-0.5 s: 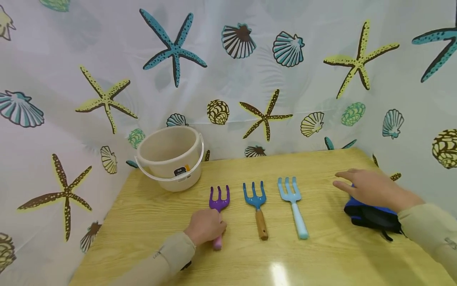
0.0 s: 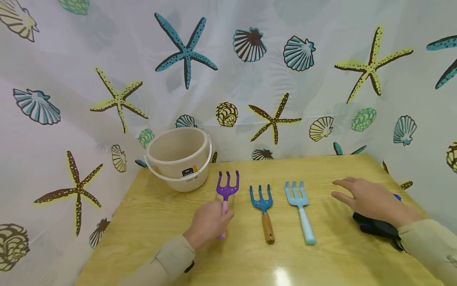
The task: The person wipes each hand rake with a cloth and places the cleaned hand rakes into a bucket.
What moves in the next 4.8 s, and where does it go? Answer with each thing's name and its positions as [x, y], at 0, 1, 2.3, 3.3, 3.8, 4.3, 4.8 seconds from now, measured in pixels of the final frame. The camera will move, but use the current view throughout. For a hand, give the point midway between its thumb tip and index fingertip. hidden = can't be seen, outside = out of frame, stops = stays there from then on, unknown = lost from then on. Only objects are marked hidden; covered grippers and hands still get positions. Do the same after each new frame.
purple hand rake with pink handle: [225, 202] [234, 207] [237, 209] stops
blue and black cloth: [377, 222] [376, 209] [321, 190] [263, 199] [261, 201] [271, 188] [262, 192]
left hand: [231, 213] [236, 216] [240, 217] [244, 213] stops
right hand: [329, 186] [353, 198] [315, 181] [257, 199] [257, 202] [265, 189] [256, 195]

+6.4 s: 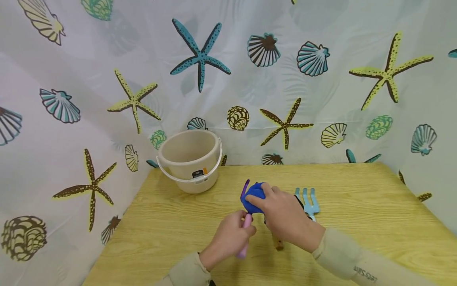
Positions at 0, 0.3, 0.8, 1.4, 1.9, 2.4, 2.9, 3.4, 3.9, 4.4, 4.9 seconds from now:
blue and black cloth: [259, 199] [263, 191] [262, 198] [267, 205] [272, 202] [271, 202] [278, 193] [272, 186] [264, 199] [267, 192] [271, 183]
right hand: [256, 201] [258, 195] [258, 202] [265, 208] [267, 207] [266, 205] [271, 195] [266, 190] [261, 203] [261, 196] [263, 189]

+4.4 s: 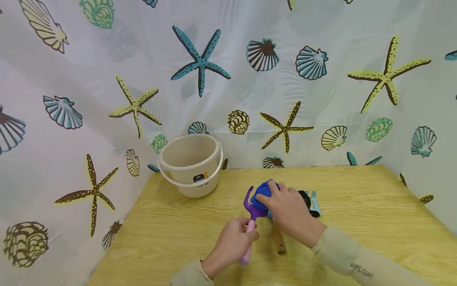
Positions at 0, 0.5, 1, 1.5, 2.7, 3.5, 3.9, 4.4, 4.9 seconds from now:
blue and black cloth: [268, 195] [271, 186] [267, 186] [262, 203] [273, 203] [279, 202] [272, 207] [280, 190] [272, 191]
right hand: [262, 199] [263, 192] [259, 194] [258, 209] [267, 209] [270, 206] [267, 210] [272, 196] [265, 198]

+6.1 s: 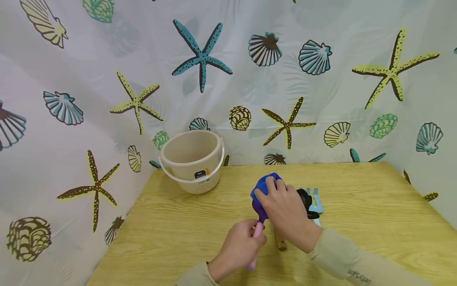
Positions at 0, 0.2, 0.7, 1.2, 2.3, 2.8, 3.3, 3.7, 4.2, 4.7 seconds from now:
blue and black cloth: [269, 190] [265, 195] [267, 205] [270, 211] [276, 192] [280, 186] [276, 193] [279, 193] [278, 204] [283, 190]
right hand: [261, 198] [258, 202] [264, 209] [268, 218] [268, 201] [271, 193] [268, 200] [271, 199] [275, 207] [278, 194]

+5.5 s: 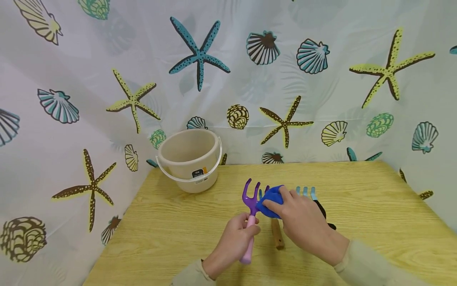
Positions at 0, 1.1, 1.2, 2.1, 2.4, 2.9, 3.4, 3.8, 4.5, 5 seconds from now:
purple hand rake with pink handle: [252, 216] [253, 221] [258, 224] [260, 226] [260, 224] [261, 225] [259, 224] [261, 226] stops
blue and black cloth: [276, 203] [265, 202] [264, 200] [274, 201] [278, 196] [276, 188] [269, 200] [271, 195] [274, 204] [280, 205]
left hand: [260, 219] [263, 226] [264, 228] [265, 232] [266, 230] [268, 230] [264, 231] [264, 234] stops
right hand: [272, 206] [259, 206] [257, 205] [268, 203] [272, 199] [269, 194] [261, 208] [261, 204] [268, 214] [271, 219]

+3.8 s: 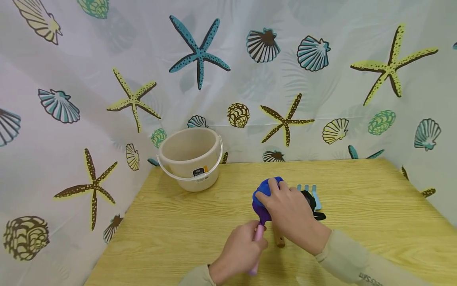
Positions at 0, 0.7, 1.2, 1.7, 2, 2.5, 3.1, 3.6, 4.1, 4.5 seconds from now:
blue and black cloth: [271, 193] [275, 203] [280, 203] [279, 204] [276, 204] [285, 202] [284, 200] [288, 189] [283, 193] [278, 203]
right hand: [261, 203] [268, 213] [271, 218] [272, 210] [269, 209] [278, 207] [278, 204] [279, 194] [273, 198] [270, 210]

